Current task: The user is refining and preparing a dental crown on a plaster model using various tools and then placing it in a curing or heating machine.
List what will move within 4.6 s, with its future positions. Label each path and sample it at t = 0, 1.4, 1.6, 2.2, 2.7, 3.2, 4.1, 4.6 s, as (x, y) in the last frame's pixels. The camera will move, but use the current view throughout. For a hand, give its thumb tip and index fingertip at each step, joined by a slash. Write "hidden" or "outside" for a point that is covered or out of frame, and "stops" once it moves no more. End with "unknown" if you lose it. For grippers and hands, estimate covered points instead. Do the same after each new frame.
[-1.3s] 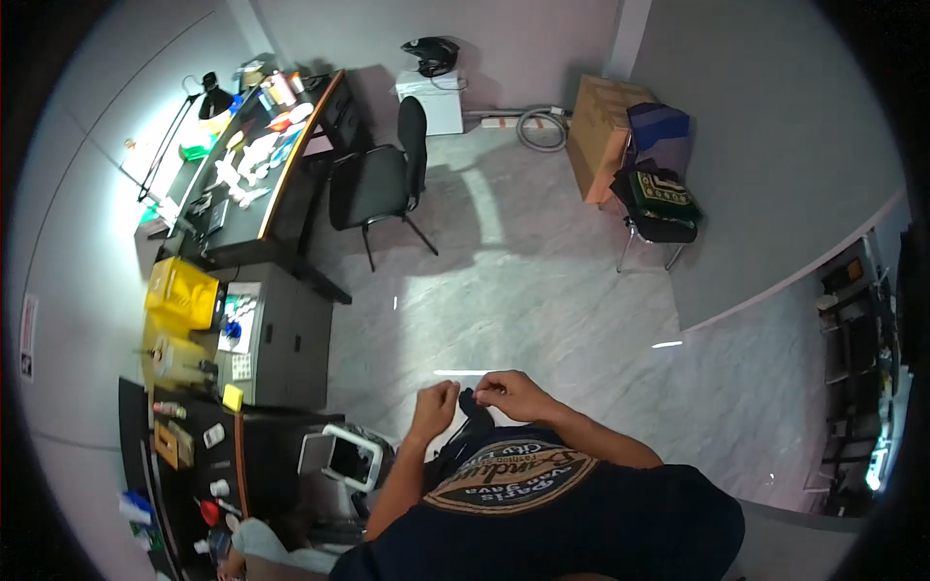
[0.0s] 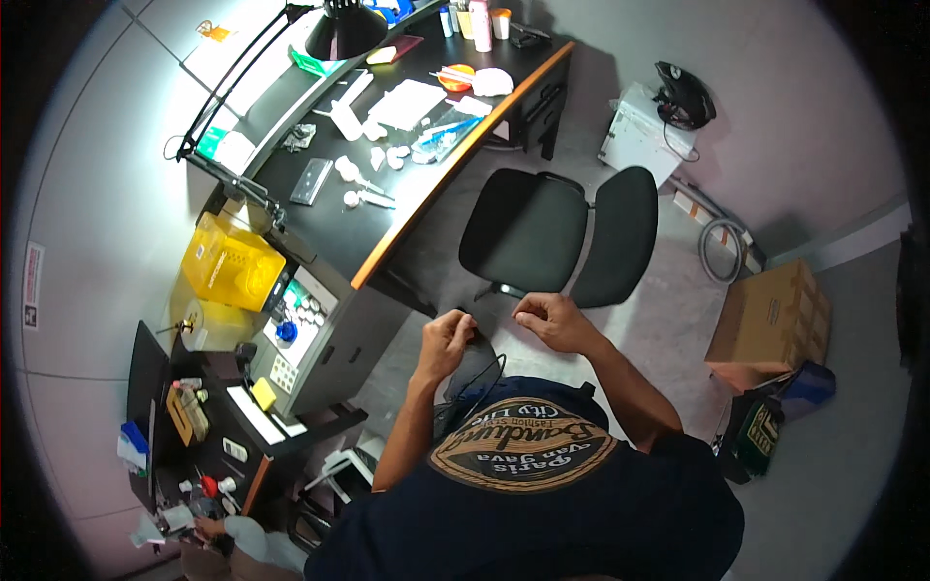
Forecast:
left hand: (467, 313)/(471, 321) (360, 224)/(359, 242) (367, 222)/(369, 239) (358, 219)/(365, 234) (342, 224)/(353, 241) (340, 231)/(347, 244) (326, 254)/(334, 252) (322, 253)/(333, 261)
right hand: (518, 311)/(518, 311) (381, 196)/(383, 195) (406, 168)/(412, 167) (398, 133)/(403, 136) (446, 120)/(446, 123) (469, 98)/(468, 102) (452, 116)/(454, 118) (452, 122)/(455, 122)

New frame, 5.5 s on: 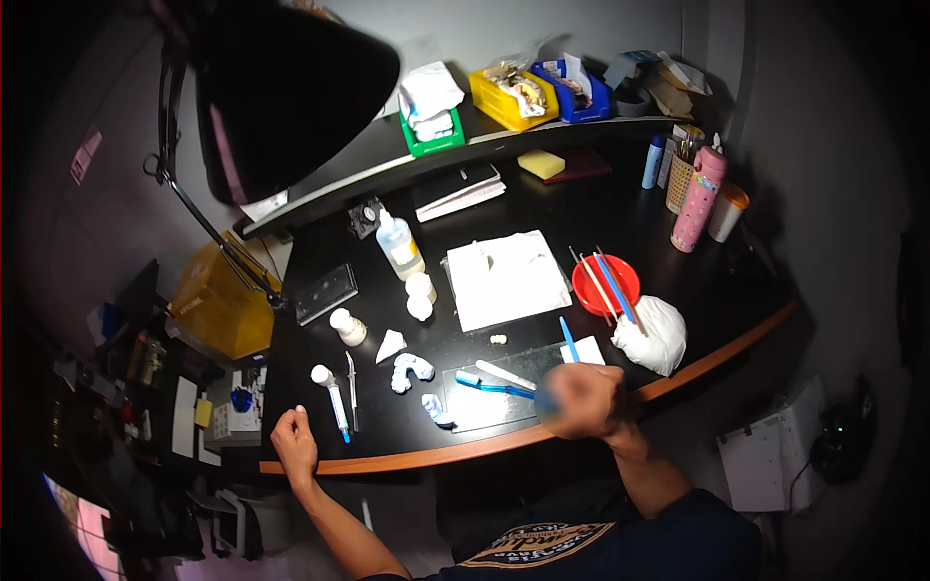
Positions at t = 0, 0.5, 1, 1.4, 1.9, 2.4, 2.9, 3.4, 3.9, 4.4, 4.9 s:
pale blue full plaster dental cast: hidden hidden hidden hidden hidden hidden hidden (436, 122) (456, 120) (455, 237) (440, 282)
left hand: (297, 403)/(298, 423) (296, 411)/(300, 432) (299, 439)/(306, 456) (462, 318)/(437, 343) (465, 321)/(445, 340) (476, 326)/(457, 340) (475, 327)/(458, 341) (475, 324)/(457, 341) (468, 317)/(458, 329) (449, 289)/(403, 256) (437, 287)/(429, 272)
right hand: (556, 375)/(556, 372) (570, 359)/(571, 358) (558, 359)/(560, 359) (514, 336)/(515, 328) (450, 139)/(434, 129) (446, 97)/(440, 88) (426, 90)/(423, 78) (413, 89)/(409, 72) (451, 113)/(454, 106) (452, 216)/(459, 221) (468, 275)/(482, 270)

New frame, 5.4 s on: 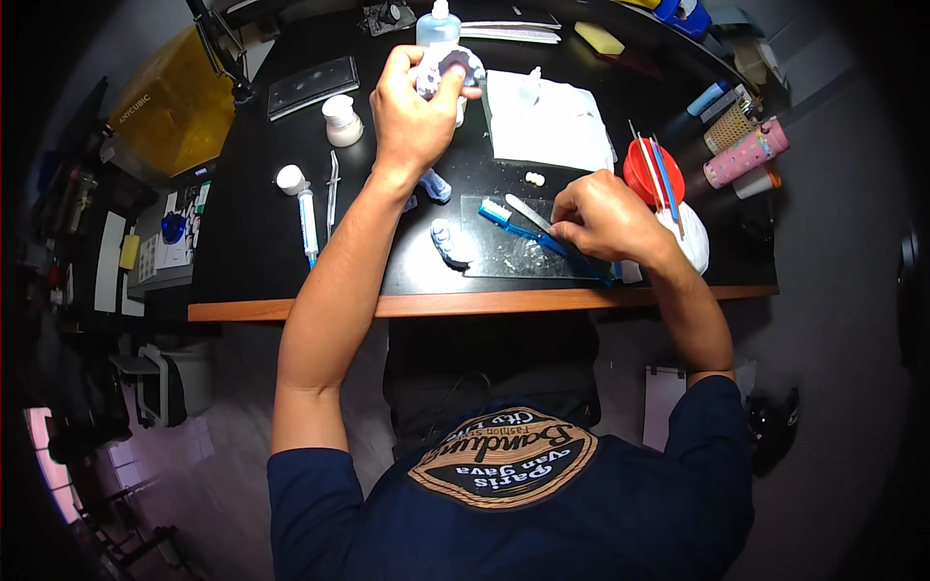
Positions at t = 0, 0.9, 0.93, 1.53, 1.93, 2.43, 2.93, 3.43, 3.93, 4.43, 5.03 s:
pale blue full plaster dental cast: (449, 71) (503, 128) (502, 127) (500, 134) (515, 134) (508, 138) (526, 157) (539, 153) (540, 144) (534, 153) (531, 157)
flat metal spatula: (532, 215) (572, 162) (573, 152) (539, 181) (537, 203) (527, 217) (539, 223) (550, 228) stops
left hand: (462, 64)/(448, 58) (497, 128)/(499, 102) (495, 129)/(499, 103) (502, 137)/(499, 110) (493, 139)/(508, 107) (503, 146)/(502, 115) (524, 170)/(515, 132) (550, 186)/(526, 130) (554, 182)/(534, 110) (560, 183)/(517, 123) (564, 185)/(515, 123)
right hand: (563, 224)/(563, 216) (581, 187)/(586, 177) (586, 180)/(591, 170) (565, 201)/(566, 198) (562, 212)/(565, 207) (550, 231)/(553, 218) (537, 184)/(546, 151) (541, 175)/(544, 170) (557, 159)/(558, 164) (558, 156)/(550, 161) (552, 159)/(544, 165)

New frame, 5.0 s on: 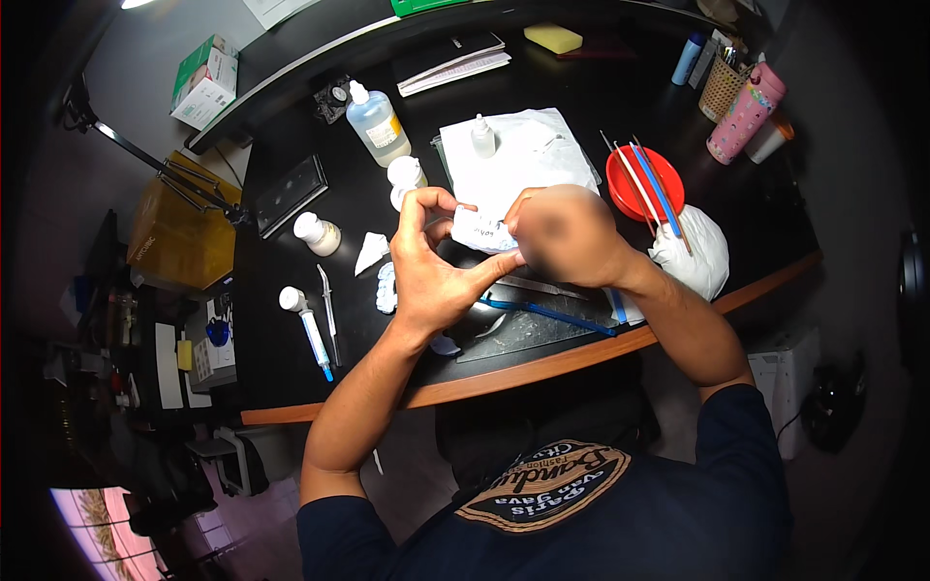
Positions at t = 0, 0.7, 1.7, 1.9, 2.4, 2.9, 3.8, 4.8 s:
pale blue full plaster dental cast: (484, 231) (469, 217) (462, 194) (460, 197) (463, 197) (472, 198) (474, 193) (461, 185)
horseshoe-shaped plaster dental cast: hidden hidden hidden hidden hidden outside outside (532, 160)
left hand: (525, 252)/(456, 202) (510, 233)/(437, 188) (501, 216)/(427, 175) (502, 218)/(427, 176) (505, 222)/(429, 176) (507, 225)/(435, 176) (511, 224)/(440, 175) (491, 207)/(438, 163)
right hand: (505, 227)/(507, 229) (445, 30)/(431, 20) outside outside outside outside outside (536, 202)/(526, 114)

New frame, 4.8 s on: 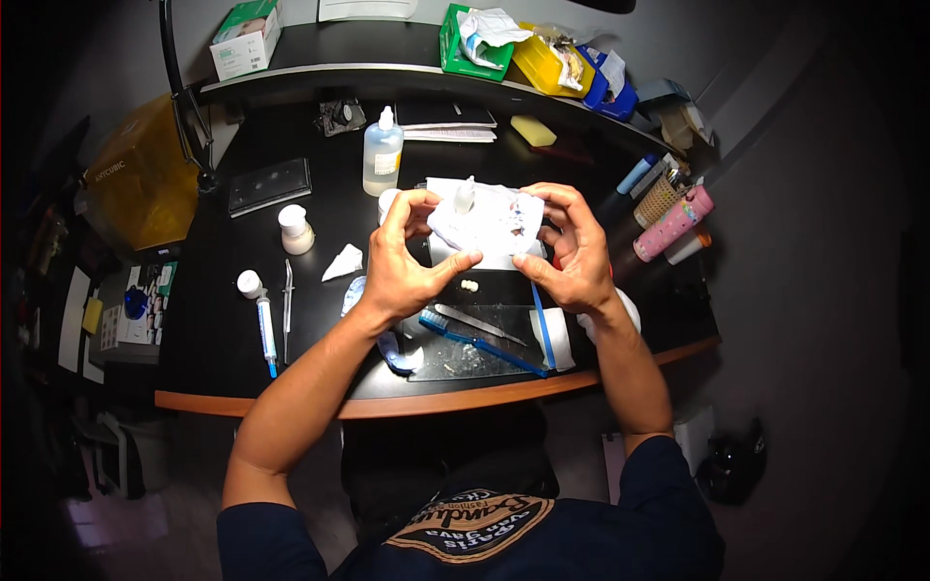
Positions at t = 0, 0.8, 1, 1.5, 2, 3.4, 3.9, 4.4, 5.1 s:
pale blue full plaster dental cast: (455, 227) (465, 248) (466, 250) (466, 252) (464, 256) (464, 250) (463, 244) (461, 255) (466, 251)
horseshoe-shaped plaster dental cast: (522, 222) (489, 247) (490, 249) (491, 250) (483, 261) (482, 257) (484, 253) (482, 258) (488, 252)
left hand: (473, 252)/(443, 203) (472, 282)/(472, 211) (475, 283)/(474, 214) (475, 286)/(472, 220) (449, 275)/(479, 220) (450, 275)/(474, 211) (465, 265)/(469, 207) (451, 254)/(463, 214) (465, 246)/(475, 219)
right hand: (515, 254)/(529, 188) (485, 279)/(495, 215) (486, 281)/(498, 216) (487, 284)/(496, 215) (488, 279)/(490, 245) (490, 275)/(491, 246) (492, 276)/(492, 244) (479, 291)/(491, 227) (482, 287)/(495, 220)

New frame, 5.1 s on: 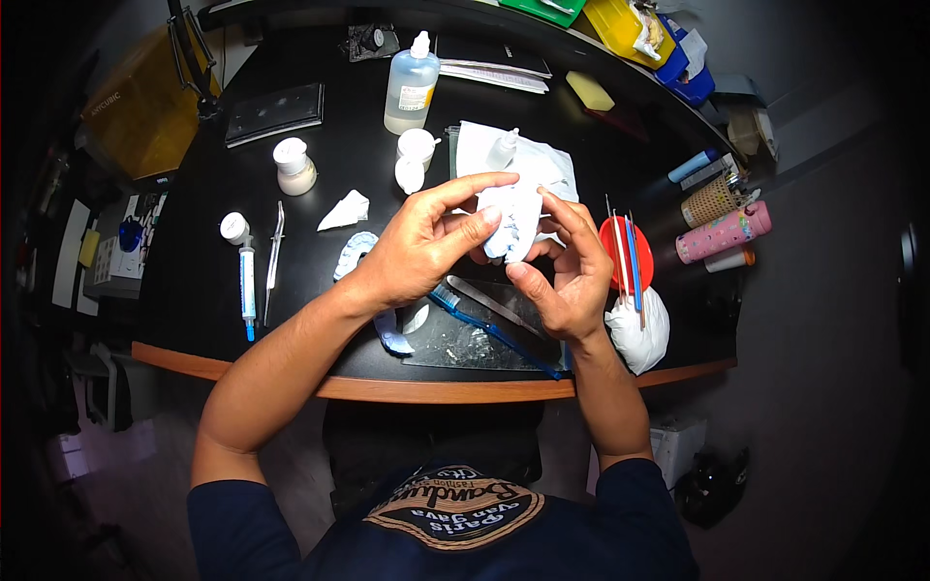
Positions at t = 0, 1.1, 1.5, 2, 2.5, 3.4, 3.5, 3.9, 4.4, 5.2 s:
pale blue full plaster dental cast: (498, 219) (503, 216) (502, 217) (517, 212) (514, 213) (456, 171) (458, 179) (470, 192) (477, 199) (463, 193)
horseshoe-shaped plaster dental cast: (525, 224) (527, 225) (527, 225) (527, 242) (527, 242) (536, 269) (537, 272) (537, 271) (539, 278) (524, 273)
left hand: (498, 214)/(516, 180) (503, 217)/(516, 163) (503, 217)/(515, 164) (507, 243)/(523, 172) (506, 246)/(524, 178) (445, 168)/(466, 129) (451, 183)/(471, 137) (475, 213)/(489, 157) (479, 225)/(493, 170) (421, 161)/(484, 157)

